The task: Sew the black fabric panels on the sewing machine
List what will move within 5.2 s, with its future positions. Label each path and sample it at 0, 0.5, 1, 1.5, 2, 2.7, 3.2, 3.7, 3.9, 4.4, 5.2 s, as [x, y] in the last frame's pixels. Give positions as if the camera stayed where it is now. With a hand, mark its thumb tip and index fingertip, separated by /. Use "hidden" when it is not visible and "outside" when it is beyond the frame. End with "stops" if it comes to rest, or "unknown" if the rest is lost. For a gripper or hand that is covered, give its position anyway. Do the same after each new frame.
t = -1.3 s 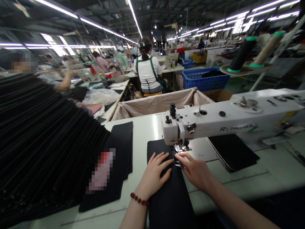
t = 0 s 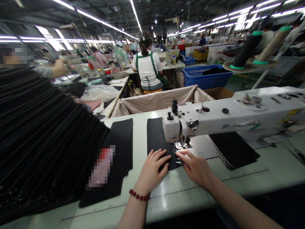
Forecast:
black fabric panel with pale underside: [161, 141] [158, 133] [158, 129] [158, 130] [158, 129] [158, 171] [162, 205] [170, 197] [171, 194] [173, 194] [170, 194]
pink thread snips: [183, 163] [183, 164] [183, 164] [183, 165] [183, 164] [186, 165] [205, 201] [249, 199] [245, 199] [228, 192] [230, 195]
left hand: [167, 164]/[172, 157] [167, 162]/[171, 153] [169, 161]/[170, 148] [172, 160]/[172, 145] [171, 161]/[171, 146] [175, 179]/[165, 160] outside/[178, 221] [217, 195]/[218, 191] [216, 192]/[218, 196] [216, 194]/[221, 198] [213, 193]/[218, 189]
right hand: [187, 164]/[177, 153] [188, 164]/[177, 154] [187, 164]/[177, 154] [187, 164]/[177, 154] [187, 164]/[177, 154] [188, 167]/[179, 158] [210, 201]/[194, 183] [243, 197]/[239, 197] [242, 200]/[240, 201] [229, 192]/[231, 197] [230, 196]/[232, 199]

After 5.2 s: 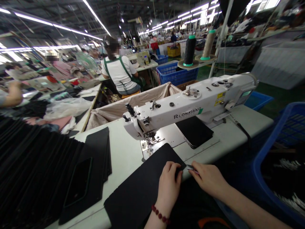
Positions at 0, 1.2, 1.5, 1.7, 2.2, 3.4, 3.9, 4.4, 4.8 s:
pink thread snips: [193, 169] [193, 168] [192, 170] [192, 169] [191, 169] hidden hidden [177, 178] [185, 178]

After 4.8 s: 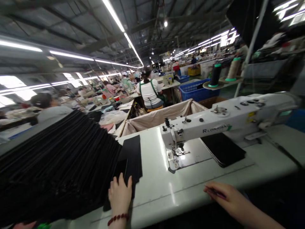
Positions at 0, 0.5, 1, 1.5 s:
pink thread snips: [216, 193] [226, 166] [231, 164] [239, 191]
black smartphone: [120, 173] [122, 171] [194, 173] [200, 153]
left hand: [131, 176]/[122, 174] [129, 176]/[115, 175] [200, 179]/[193, 171] [208, 159]/[196, 151]
right hand: [210, 194]/[206, 195] [223, 165]/[218, 152] [230, 164]/[225, 153] [242, 196]/[234, 187]

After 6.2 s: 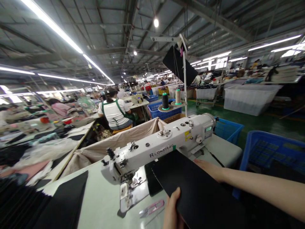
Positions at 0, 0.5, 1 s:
stack of black fabric panels: [195, 191] [180, 176] [177, 167]
left hand: [179, 191]/[180, 186] [165, 158]/[164, 157] unknown

